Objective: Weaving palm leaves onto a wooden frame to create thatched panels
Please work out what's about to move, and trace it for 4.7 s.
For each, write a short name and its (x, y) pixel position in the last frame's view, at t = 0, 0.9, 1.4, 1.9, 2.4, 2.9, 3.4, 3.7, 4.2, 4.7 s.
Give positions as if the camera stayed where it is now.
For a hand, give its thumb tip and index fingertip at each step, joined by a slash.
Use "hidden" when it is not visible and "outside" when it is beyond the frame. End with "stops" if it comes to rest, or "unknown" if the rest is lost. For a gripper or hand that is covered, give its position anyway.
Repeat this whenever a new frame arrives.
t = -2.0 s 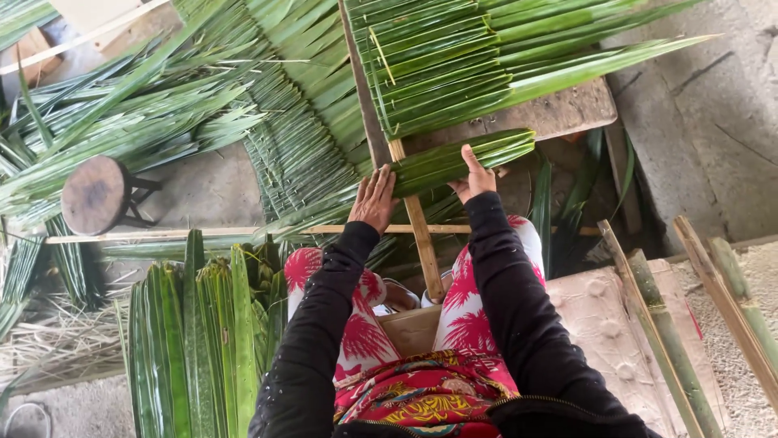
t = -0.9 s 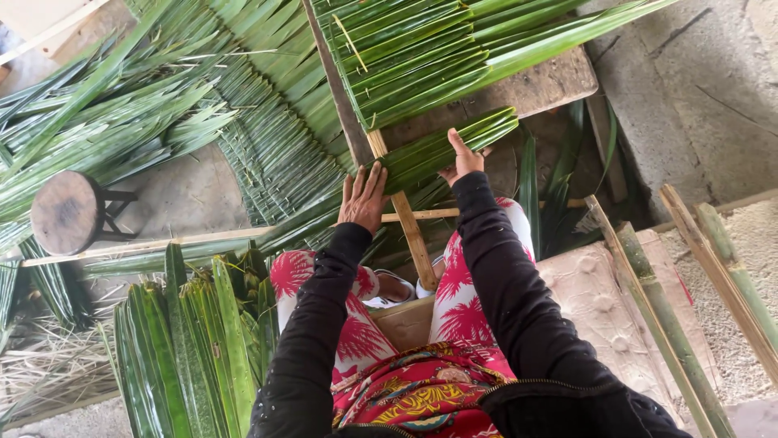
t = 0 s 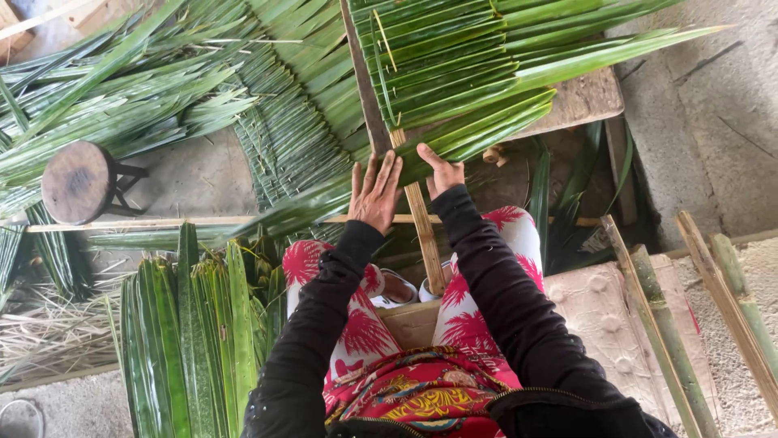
palm thatch panel on bamboo slat: (444, 58) (444, 58) (444, 58) (444, 58) (444, 58) (444, 58) (444, 58) (444, 58) (444, 58) (454, 38)
long green palm leaflets: (438, 146) (427, 132) (424, 136) (429, 133) (460, 124) (491, 126) (486, 128) (488, 127) (491, 132) (493, 155)
left hand: (402, 190)/(400, 158) (394, 163)/(389, 141) (388, 153)/(383, 145) (397, 143)/(389, 151) (414, 125)/(400, 141) (418, 127)/(407, 142) (424, 130)/(407, 141) (423, 131)/(404, 141) (426, 137)/(413, 140) (410, 145)/(412, 146)
right hand: (408, 142)/(431, 138) (423, 120)/(436, 142) (426, 121)/(435, 139) (426, 121)/(434, 140) (425, 118)/(434, 135) (458, 145)/(461, 156) (480, 109)/(479, 136) (479, 108)/(483, 137) (483, 120)/(494, 139) (493, 139)/(505, 171)

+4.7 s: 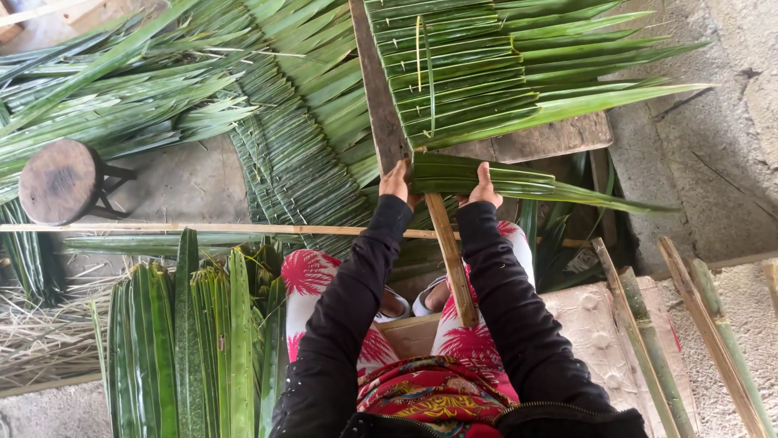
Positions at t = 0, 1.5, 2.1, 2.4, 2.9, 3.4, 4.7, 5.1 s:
palm thatch panel on bamboo slat: (464, 71) (467, 72) (471, 70) (473, 66) (468, 48) (467, 60) (465, 43) (469, 35)
long green palm leaflets: (484, 178) (484, 152) (486, 151) (485, 150) (484, 148) (484, 148) (490, 137) (499, 131)
thin stitching strip: (427, 71) (427, 71) (427, 71) (427, 71) (424, 49) (407, 87) (442, 69) (442, 69)
left hand: (405, 164)/(407, 165) (425, 147)/(414, 156) (422, 146)/(409, 151) (411, 132)/(402, 151) (411, 77)/(410, 77) (409, 126)/(410, 125) (410, 136)/(410, 135) (432, 190)/(428, 175)
right hand: (485, 163)/(494, 194) (477, 141)/(486, 154) (442, 140)/(448, 159) (434, 137)/(444, 158) (432, 136)/(443, 156) (432, 133)/(446, 156) (436, 161)/(452, 132) (436, 109)/(458, 128)

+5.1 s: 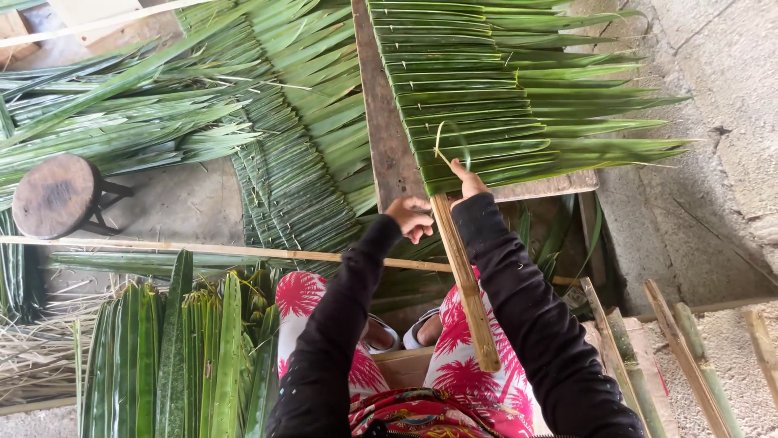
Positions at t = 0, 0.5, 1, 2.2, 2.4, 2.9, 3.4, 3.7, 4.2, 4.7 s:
palm thatch panel on bamboo slat: (474, 90) (478, 93) (480, 92) (481, 94) (480, 95) (473, 95) (469, 102) (469, 116) stops
long green palm leaflets: (496, 169) (498, 167) (498, 165) (499, 167) (499, 169) (497, 172) (487, 182) (482, 188) (487, 185) (491, 186)
thin stitching strip: (447, 125) (447, 125) (449, 123) (457, 121) (455, 127) (435, 159) (424, 175) (429, 282) (448, 339) (449, 326)
left hand: (431, 219)/(427, 205) (409, 186)/(413, 172) (415, 176)/(415, 172) (444, 178)/(445, 181) (439, 178)/(441, 180) (442, 181)/(438, 182) (435, 209)/(444, 213) (428, 336)/(434, 350) (450, 427)/outside (405, 230)/(408, 213)
right hand: (439, 146)/(458, 163) (450, 148)/(470, 166) (449, 146)/(466, 162) (440, 144)/(453, 160) (436, 143)/(449, 156) (443, 169)/(459, 190) (430, 173)/(449, 195) (429, 175)/(456, 200) (432, 178)/(455, 198) (471, 179)/(471, 193)

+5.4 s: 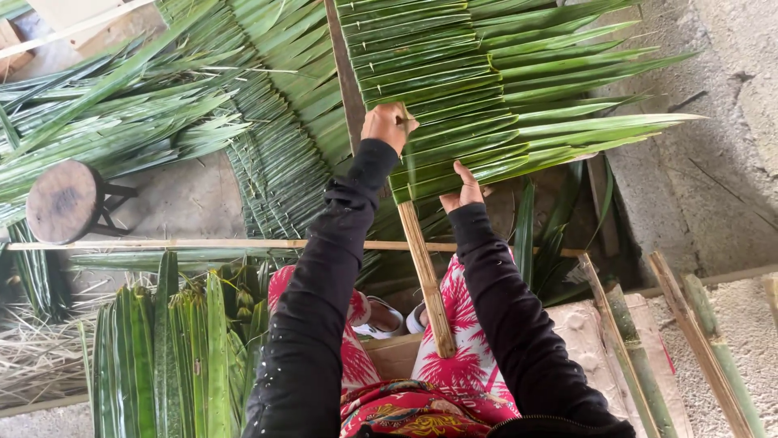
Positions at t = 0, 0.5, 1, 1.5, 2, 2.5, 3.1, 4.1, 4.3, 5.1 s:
palm thatch panel on bamboo slat: (450, 90) (450, 78) (438, 70) stops
thin stitching strip: (407, 144) (410, 141) (414, 124) stops
left hand: (409, 116)/(411, 117) (409, 149)/(406, 141) (332, 210)/(328, 199) (202, 324)/(195, 322) (177, 351)/(170, 352) (158, 378)/(160, 375) (143, 390)/(142, 386) (168, 355)/(165, 352) (163, 349)/(128, 359) (161, 377)/(129, 390)
right hand: (455, 164)/(458, 167) (455, 159)/(452, 156) (452, 207)/(454, 186) (451, 228)/(449, 203) (446, 227)/(447, 210) (450, 224)/(446, 213) (452, 225)/(450, 211) (459, 222)/(459, 208) stops

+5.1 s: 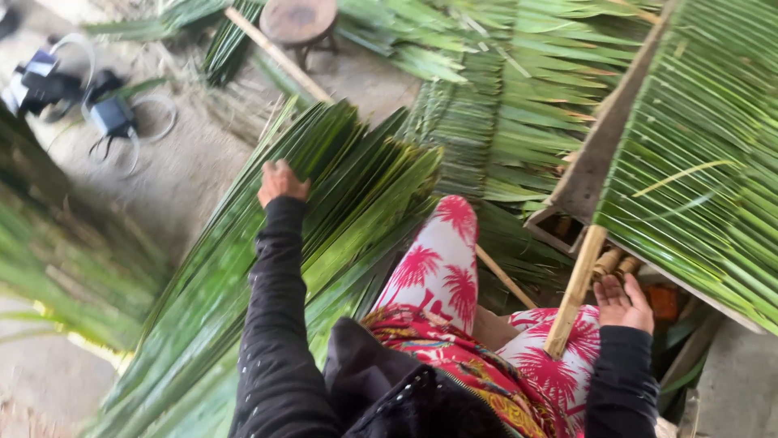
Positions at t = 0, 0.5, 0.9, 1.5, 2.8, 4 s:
long green palm leaflets: (261, 225) (269, 193) (266, 193) (275, 175) (491, 214) (481, 240)
left hand: (309, 181)/(284, 169) (301, 188)/(279, 175) (295, 186)/(274, 176) (295, 179)/(275, 173) (518, 203)/(514, 169) (504, 236)/(516, 217)
right hand: (625, 284)/(627, 274) (622, 285)/(624, 278) (620, 285)/(622, 277) (621, 282)/(623, 274) (541, 208)/(544, 205) (533, 230)/(528, 237)

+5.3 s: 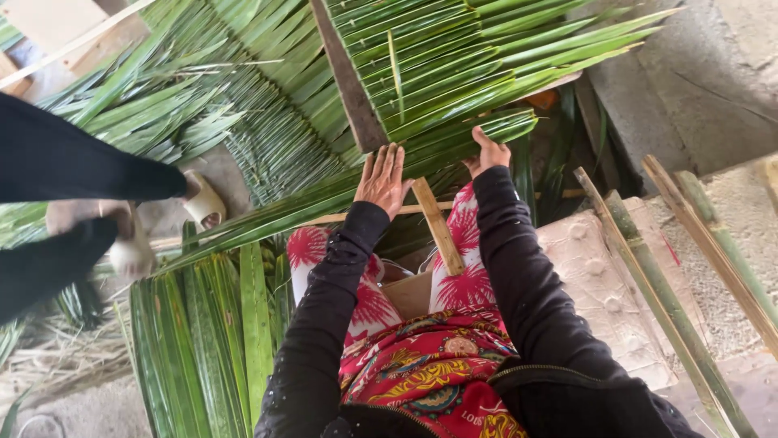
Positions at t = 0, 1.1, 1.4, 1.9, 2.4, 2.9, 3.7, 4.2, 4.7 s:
long green palm leaflets: (395, 173) (397, 167) (396, 168) (401, 172) (450, 152) (478, 133) stops
left hand: (415, 182)/(401, 148) (390, 166)/(388, 158) (389, 164)/(385, 170) (418, 147)/(401, 168) (414, 150)/(399, 161) (418, 142)/(401, 151) (421, 143)/(406, 151) (417, 150)/(400, 157) (411, 149)/(398, 151)
right hand: (475, 130)/(487, 134) (425, 146)/(436, 151) (423, 145)/(435, 150) (419, 147)/(433, 154) (422, 146)/(439, 156) (432, 150)/(434, 180) (455, 127)/(480, 147) (457, 132)/(471, 141) (454, 135)/(469, 147)

